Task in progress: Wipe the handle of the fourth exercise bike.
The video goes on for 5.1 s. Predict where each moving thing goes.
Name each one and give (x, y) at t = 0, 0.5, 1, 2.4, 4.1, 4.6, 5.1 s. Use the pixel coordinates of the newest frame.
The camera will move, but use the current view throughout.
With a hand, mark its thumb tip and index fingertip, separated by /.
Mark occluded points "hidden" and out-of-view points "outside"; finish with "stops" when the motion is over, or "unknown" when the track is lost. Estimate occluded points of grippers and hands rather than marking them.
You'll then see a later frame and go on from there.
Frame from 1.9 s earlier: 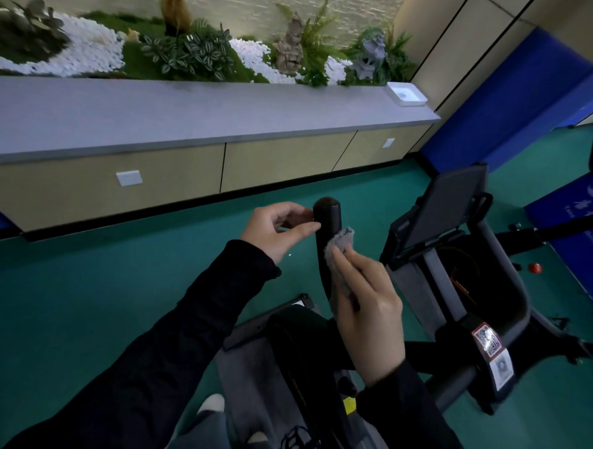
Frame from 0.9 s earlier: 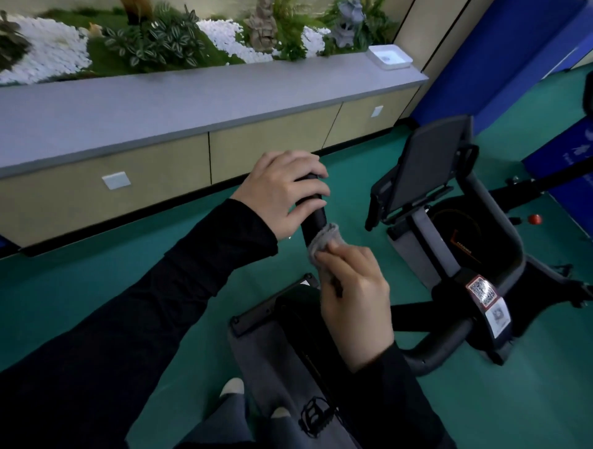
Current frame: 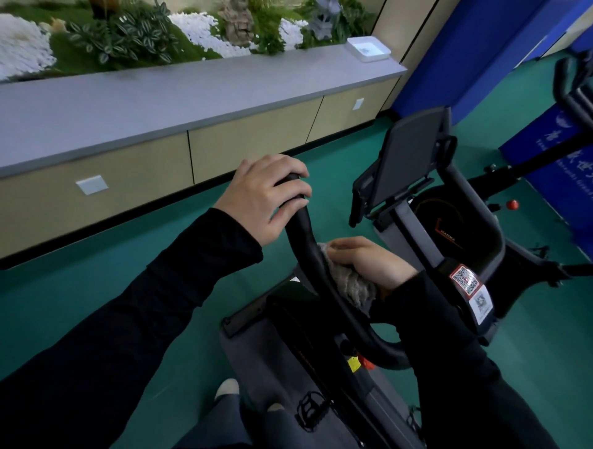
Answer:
small grey cleaning cloth: (348, 278) (343, 298) (358, 312) (355, 309) hidden hidden (364, 363)
left hand: (304, 194)/(303, 196) (326, 223)/(307, 224) (326, 230)/(307, 231) (330, 260)/(330, 260) (300, 251)/(329, 254) (346, 304)/(345, 281) (347, 304)/(347, 282)
right hand: (326, 253)/(318, 259) (344, 314)/(340, 299) (363, 326)/(359, 312) (359, 283)/(354, 279) unknown

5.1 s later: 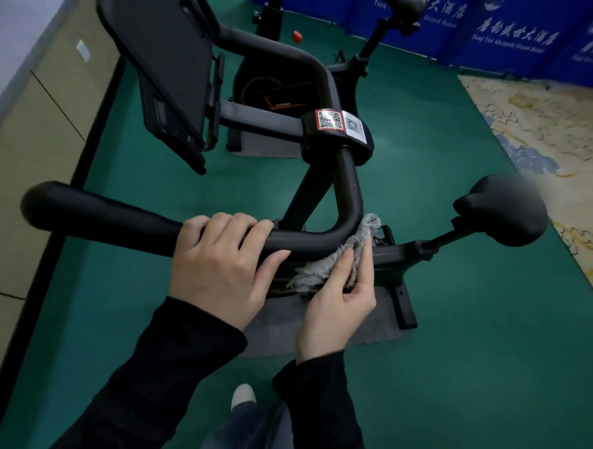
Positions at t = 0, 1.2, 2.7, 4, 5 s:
small grey cleaning cloth: (335, 261) (339, 209) (341, 201) (348, 224) (387, 190)
left hand: (279, 240)/(258, 223) (313, 225)/(282, 228) (342, 216)/(317, 231) (341, 215)/(318, 230) (341, 213)/(326, 227)
right hand: (348, 250)/(372, 230) (340, 199)/(326, 204) (349, 202)/(335, 202) (349, 198)/(333, 191) (385, 183)/(382, 182)

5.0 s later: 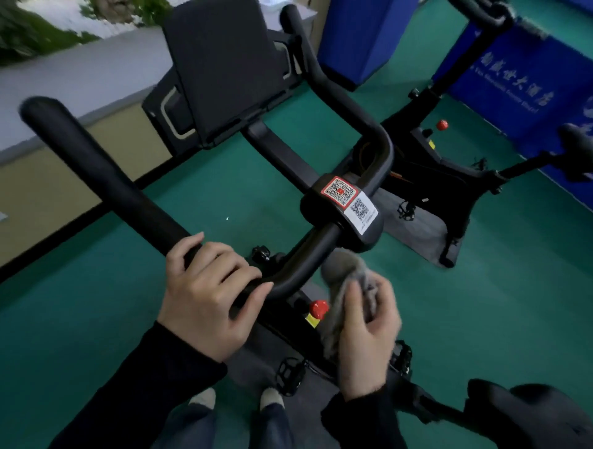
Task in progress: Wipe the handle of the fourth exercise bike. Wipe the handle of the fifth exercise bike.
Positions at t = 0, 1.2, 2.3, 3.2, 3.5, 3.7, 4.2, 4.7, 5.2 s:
small grey cleaning cloth: (345, 287) (308, 232) outside hidden hidden hidden hidden hidden hidden
left hand: (265, 271)/(253, 274) (285, 267)/(266, 274) outside unknown
right hand: (348, 279)/(345, 275) (305, 228)/(293, 233) outside unknown

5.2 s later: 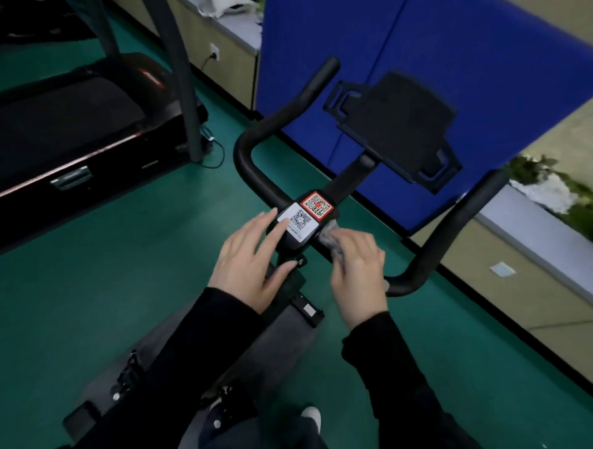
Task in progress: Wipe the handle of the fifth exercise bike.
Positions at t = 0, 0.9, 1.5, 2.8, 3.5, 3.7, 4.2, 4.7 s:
small grey cleaning cloth: (331, 240) (364, 255) (349, 249) (375, 274) (376, 298) (334, 285) (323, 283) (355, 300)
left hand: (293, 260)/(280, 222) (318, 232)/(322, 206) (317, 236)/(325, 209) (332, 238)/(338, 226) (332, 242)/(336, 236) (331, 234)/(339, 231) (324, 228)/(332, 233) (331, 240)/(337, 232)
right hand: (341, 258)/(331, 236) (340, 238)/(337, 239) (347, 249)/(340, 239) (372, 275)/(379, 264) (396, 299)/(409, 299) (358, 288)/(355, 277) (339, 272)/(337, 267) (375, 292)/(371, 284)

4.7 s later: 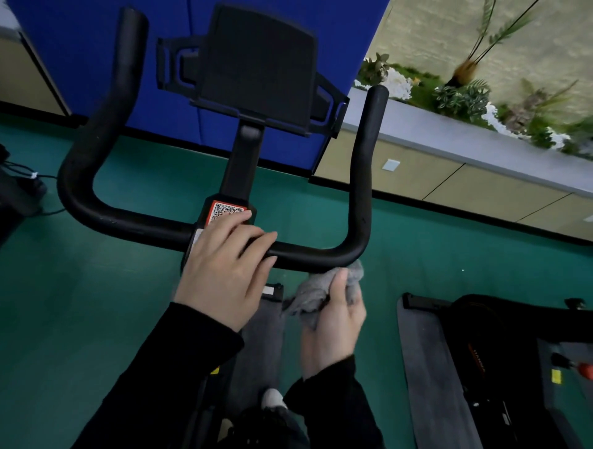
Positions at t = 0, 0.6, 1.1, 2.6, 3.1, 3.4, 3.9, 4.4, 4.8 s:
small grey cleaning cloth: (322, 289) (355, 253) (361, 219) (349, 197) (375, 228) (360, 240) (357, 241) (359, 235) (379, 209)
left hand: (266, 250)/(266, 234) (317, 262)/(309, 249) (315, 263)/(310, 248) (327, 260)/(311, 249) (352, 252)/(335, 242) (355, 252)/(338, 238) (353, 252)/(336, 239) (351, 252)/(335, 246) (361, 230)/(341, 233)
right hand: (336, 271)/(325, 262) (353, 261)/(355, 229) (361, 222)/(348, 210) (350, 191)/(339, 200) (374, 226)/(371, 212) (367, 230)/(358, 220) (366, 224)/(363, 210) (370, 220)/(362, 214) (373, 207)/(377, 196)

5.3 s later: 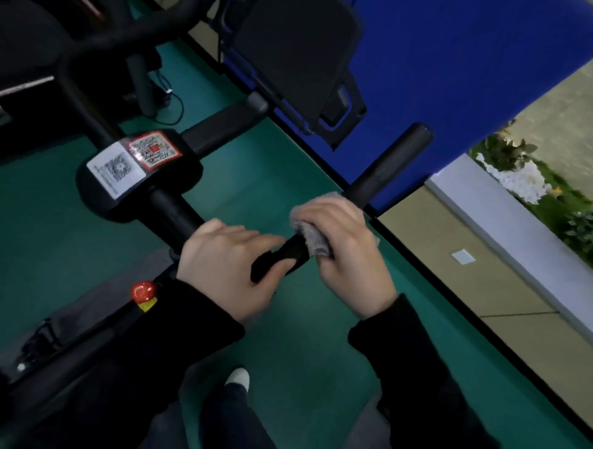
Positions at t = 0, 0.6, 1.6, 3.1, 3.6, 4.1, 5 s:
small grey cleaning cloth: (312, 230) (330, 198) (368, 216) (371, 212) (384, 198) (408, 146) (390, 154)
left hand: (293, 256)/(283, 251) (294, 260)/(285, 252) (323, 240)/(317, 206) (351, 214)/(332, 192) (349, 219)/(331, 196) (350, 216)/(332, 190) (352, 214)/(334, 187)
right hand: (320, 234)/(299, 219) (336, 197)/(320, 202) (361, 218)/(375, 205) (376, 192)/(386, 183) (387, 187)/(396, 181) (413, 154)/(398, 140) (378, 158)/(367, 160)

